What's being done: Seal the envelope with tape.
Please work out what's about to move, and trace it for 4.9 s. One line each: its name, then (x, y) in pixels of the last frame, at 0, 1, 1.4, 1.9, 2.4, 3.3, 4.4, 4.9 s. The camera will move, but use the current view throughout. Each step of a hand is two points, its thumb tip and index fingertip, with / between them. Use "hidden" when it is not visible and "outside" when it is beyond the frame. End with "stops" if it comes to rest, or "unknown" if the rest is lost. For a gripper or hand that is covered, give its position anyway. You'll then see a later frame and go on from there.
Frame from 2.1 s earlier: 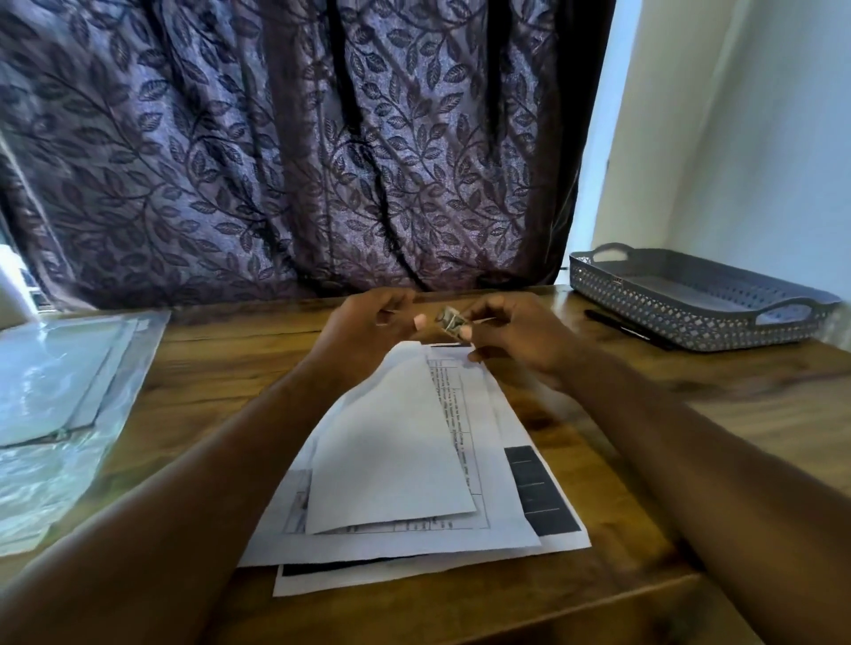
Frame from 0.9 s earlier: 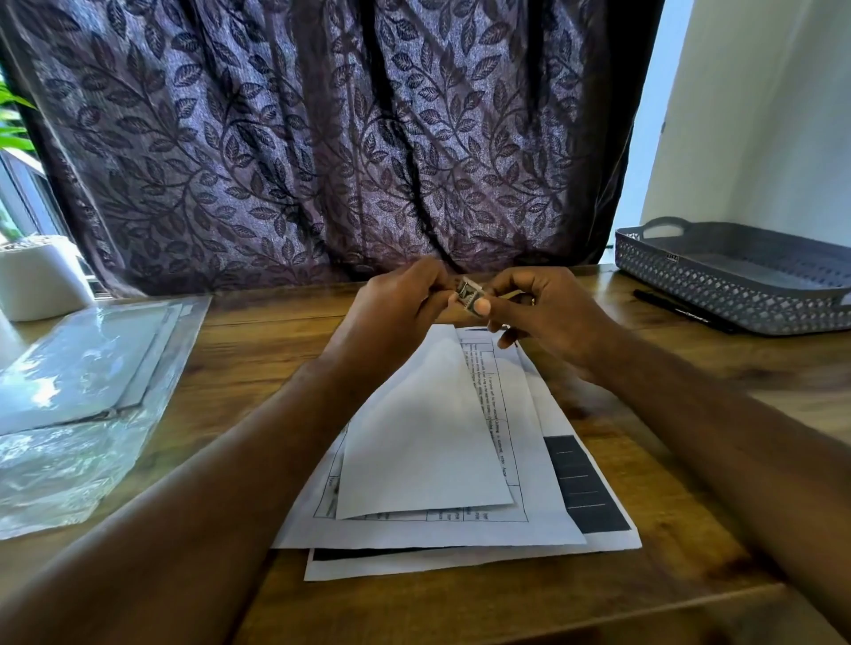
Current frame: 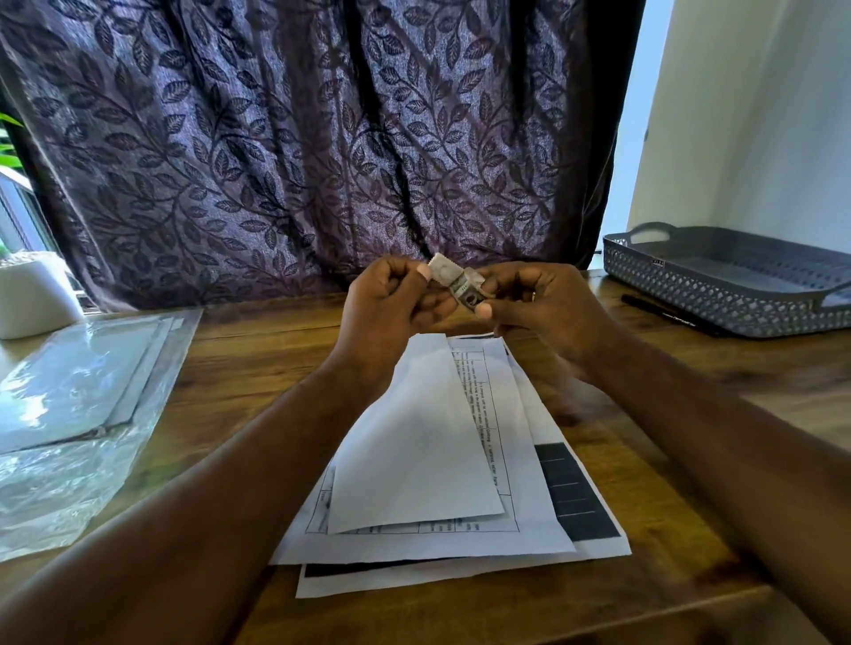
small patterned tape roll: (469, 289) (623, 323) stops
stamp-patterned piece of tape: (443, 269) (493, 303) (492, 327) (494, 345) (441, 373) (366, 503) (361, 511) (361, 512)
left hand: (423, 268)/(431, 274) (475, 297)/(479, 318) (479, 315)/(447, 319) (477, 325)/(452, 331) (401, 377)/(412, 374) (331, 493)/(391, 437) (342, 523)/(412, 435) (340, 539)/(411, 435)
right hand: (480, 317)/(483, 299) (629, 321)/(638, 315) (503, 296)/(497, 327) (490, 326)/(492, 340) (435, 360)/(446, 380) (356, 480)/(371, 496) (365, 500)/(394, 475) (359, 501)/(389, 476)

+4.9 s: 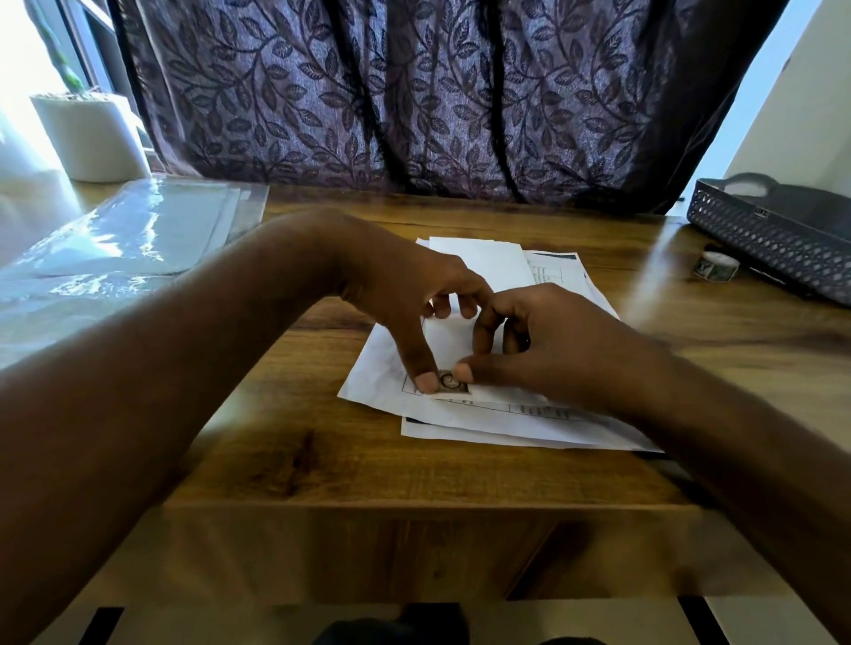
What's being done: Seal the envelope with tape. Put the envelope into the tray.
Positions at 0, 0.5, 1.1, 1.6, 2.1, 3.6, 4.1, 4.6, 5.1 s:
stamp-patterned piece of tape: (449, 382) (445, 376) (445, 376) (445, 376) (459, 354) (405, 192) (398, 195) (642, 55) hidden
white envelope: (472, 322) (472, 322) (490, 326) (485, 327) (511, 295) (509, 256) (509, 260) (654, 160) outside
left hand: (443, 395)/(497, 326) (433, 269)/(442, 267) (441, 265)/(409, 283) (457, 245)/(421, 269) (482, 221)/(487, 230) (401, 182)/(401, 210) (375, 139)/(407, 193) (496, 186)/(490, 173) (640, 280)/(640, 252)
right hand: (449, 373)/(477, 357) (482, 295)/(490, 304) (491, 278)/(489, 272) (488, 277)/(487, 262) (545, 201)/(564, 162) (607, 230)/(603, 224) (616, 228)/(612, 227) (758, 208)/(766, 201) outside

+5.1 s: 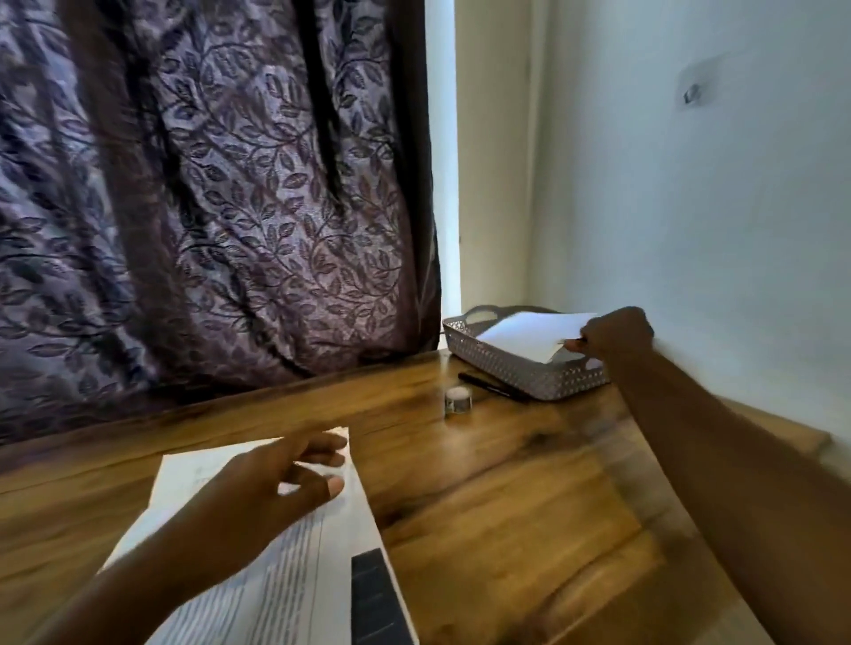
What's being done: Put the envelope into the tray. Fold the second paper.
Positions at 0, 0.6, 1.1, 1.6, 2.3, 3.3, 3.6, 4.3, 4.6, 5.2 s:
white envelope: (536, 334) (528, 351) (528, 351) hidden hidden hidden hidden hidden hidden hidden
white sheet with printed table: (273, 559) (273, 559) (273, 559) (245, 556) (249, 510) (265, 528) (264, 531) (201, 537) (233, 503) (248, 503)
left hand: (341, 478)/(347, 443) (337, 492)/(337, 427) (256, 478)/(280, 459) (188, 509)/(192, 434) (128, 448)/(144, 439) (173, 440)/(184, 434) (173, 439)/(180, 439) (216, 427)/(230, 419) (136, 430)/(145, 430) (133, 438)/(142, 446)
right hand: (567, 302)/(572, 319) (566, 332)/(564, 327) (443, 371)/(447, 375) (316, 439)/(328, 440) (310, 408)/(292, 395) (208, 428)/(211, 421) (224, 429)/(231, 439) (247, 419)/(238, 421) (298, 392)/(285, 398) (296, 428)/(286, 415)

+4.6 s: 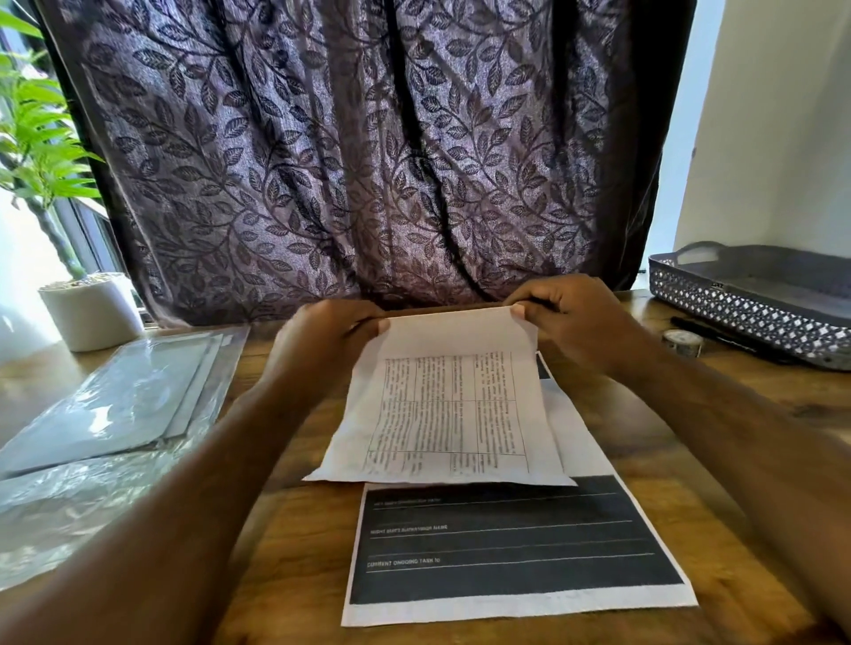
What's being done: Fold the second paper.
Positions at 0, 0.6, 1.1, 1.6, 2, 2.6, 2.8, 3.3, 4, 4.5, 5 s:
white sheet with printed table: (445, 399) (456, 403) (456, 386) (464, 408) (460, 401) (467, 403) (456, 394) (443, 389) (447, 375) (453, 350) (450, 344)
left hand: (379, 318)/(383, 320) (375, 325)/(379, 333) (376, 325)/(390, 328) (350, 328)/(378, 338) (385, 336)/(390, 328) (414, 331)/(415, 327) (390, 323)/(391, 318) (377, 327)/(382, 313) (360, 320)/(360, 332) (374, 323)/(376, 304) (343, 306)/(374, 323)
right hand: (516, 306)/(501, 310) (509, 341)/(498, 327) (517, 317)/(510, 301) (536, 312)/(509, 320) (511, 328)/(504, 307) (449, 327)/(462, 353) (498, 324)/(504, 342) (505, 328)/(487, 326) (519, 308)/(503, 310) (519, 313)/(513, 300) (541, 288)/(504, 315)

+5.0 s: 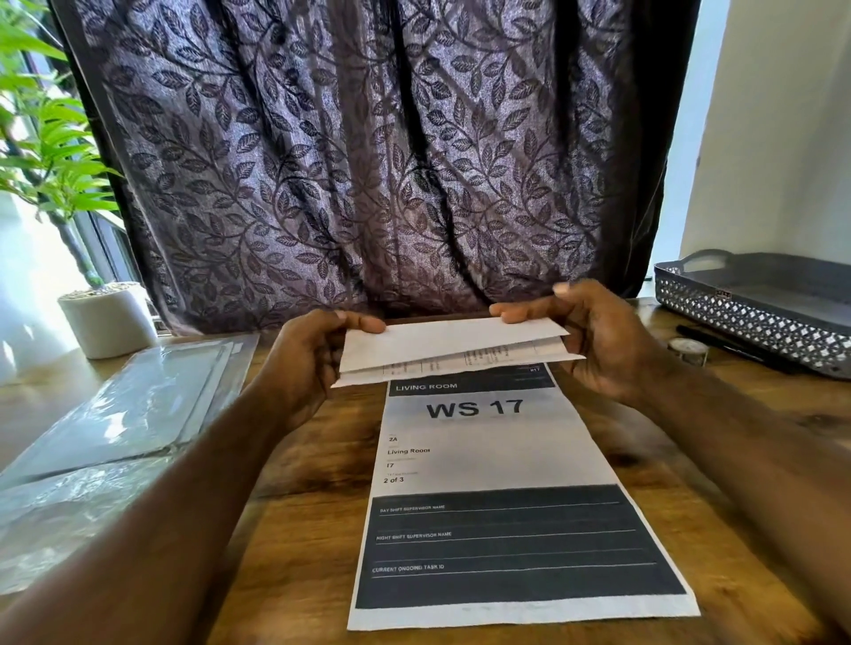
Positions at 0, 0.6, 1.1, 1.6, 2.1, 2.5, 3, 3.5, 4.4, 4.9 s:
white sheet with printed table: (455, 352) (442, 364) (440, 361) (430, 362) (436, 369) (439, 354) (444, 299) (489, 304) (487, 295) (439, 289)
left hand: (350, 316)/(381, 332) (398, 327)/(405, 323) (393, 314)/(403, 306) (365, 314)/(376, 307) (397, 336)/(398, 336) (362, 321)/(376, 310) (365, 320)/(374, 308) (389, 309)/(418, 318) (427, 331)/(425, 302) (388, 319)/(387, 297)
right hand: (544, 298)/(508, 324) (496, 316)/(487, 304) (480, 324)/(485, 339) (512, 332)/(491, 330) (501, 325)/(481, 325) (520, 309)/(501, 308) (549, 287)/(528, 262) (494, 319)/(479, 312) (534, 273)/(501, 280) (508, 307)/(495, 311)

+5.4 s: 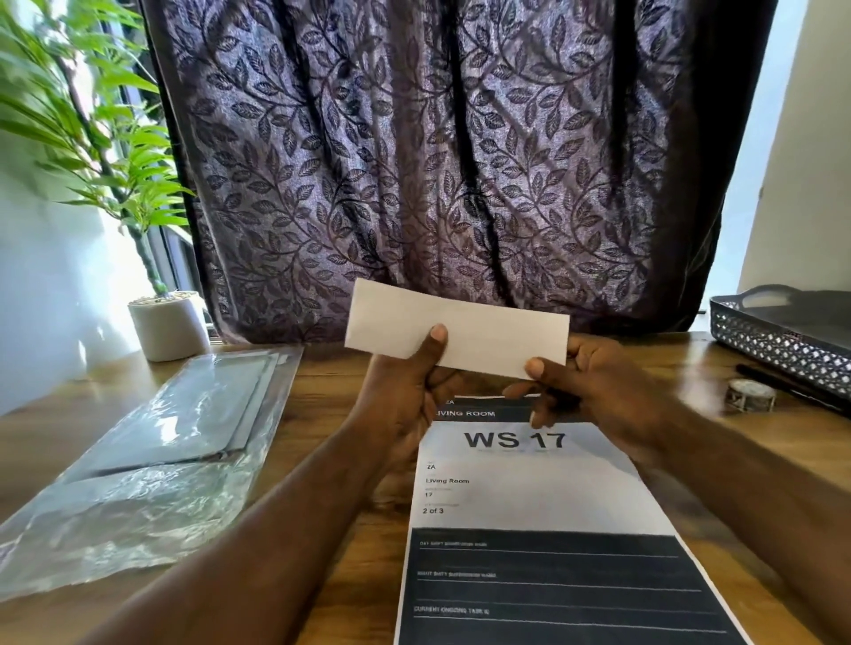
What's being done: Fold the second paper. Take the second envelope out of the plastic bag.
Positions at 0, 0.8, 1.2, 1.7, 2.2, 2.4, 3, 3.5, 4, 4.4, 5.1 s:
white sheet with printed table: (457, 331) (511, 393) (514, 430) (487, 443) stops
white envelope: hidden hidden hidden (193, 412) (193, 412) (193, 412) (194, 396) (179, 400) (105, 465) (65, 592) outside
clear plastic bag of envelopes: (166, 450) (166, 450) (166, 450) (166, 450) (166, 449) (177, 445) (177, 424) (133, 429) (93, 449) (100, 477) outside
left hand: (445, 330)/(445, 324) (441, 402)/(444, 379) (439, 407)/(443, 383) (321, 460)/(325, 453) (58, 559)/(60, 519) (75, 554)/(44, 464) (62, 552)/(21, 457) (16, 550)/(42, 491) outside (6, 608)/(18, 598) outside
right hand: (525, 359)/(514, 349) (574, 374)/(569, 365) (573, 406)/(582, 392) (414, 419)/(410, 418) (102, 565)/(84, 556) (108, 554)/(115, 540) (117, 459)/(128, 463) (105, 460)/(115, 459) (40, 558)/(37, 546) outside (256, 527)/(244, 506)

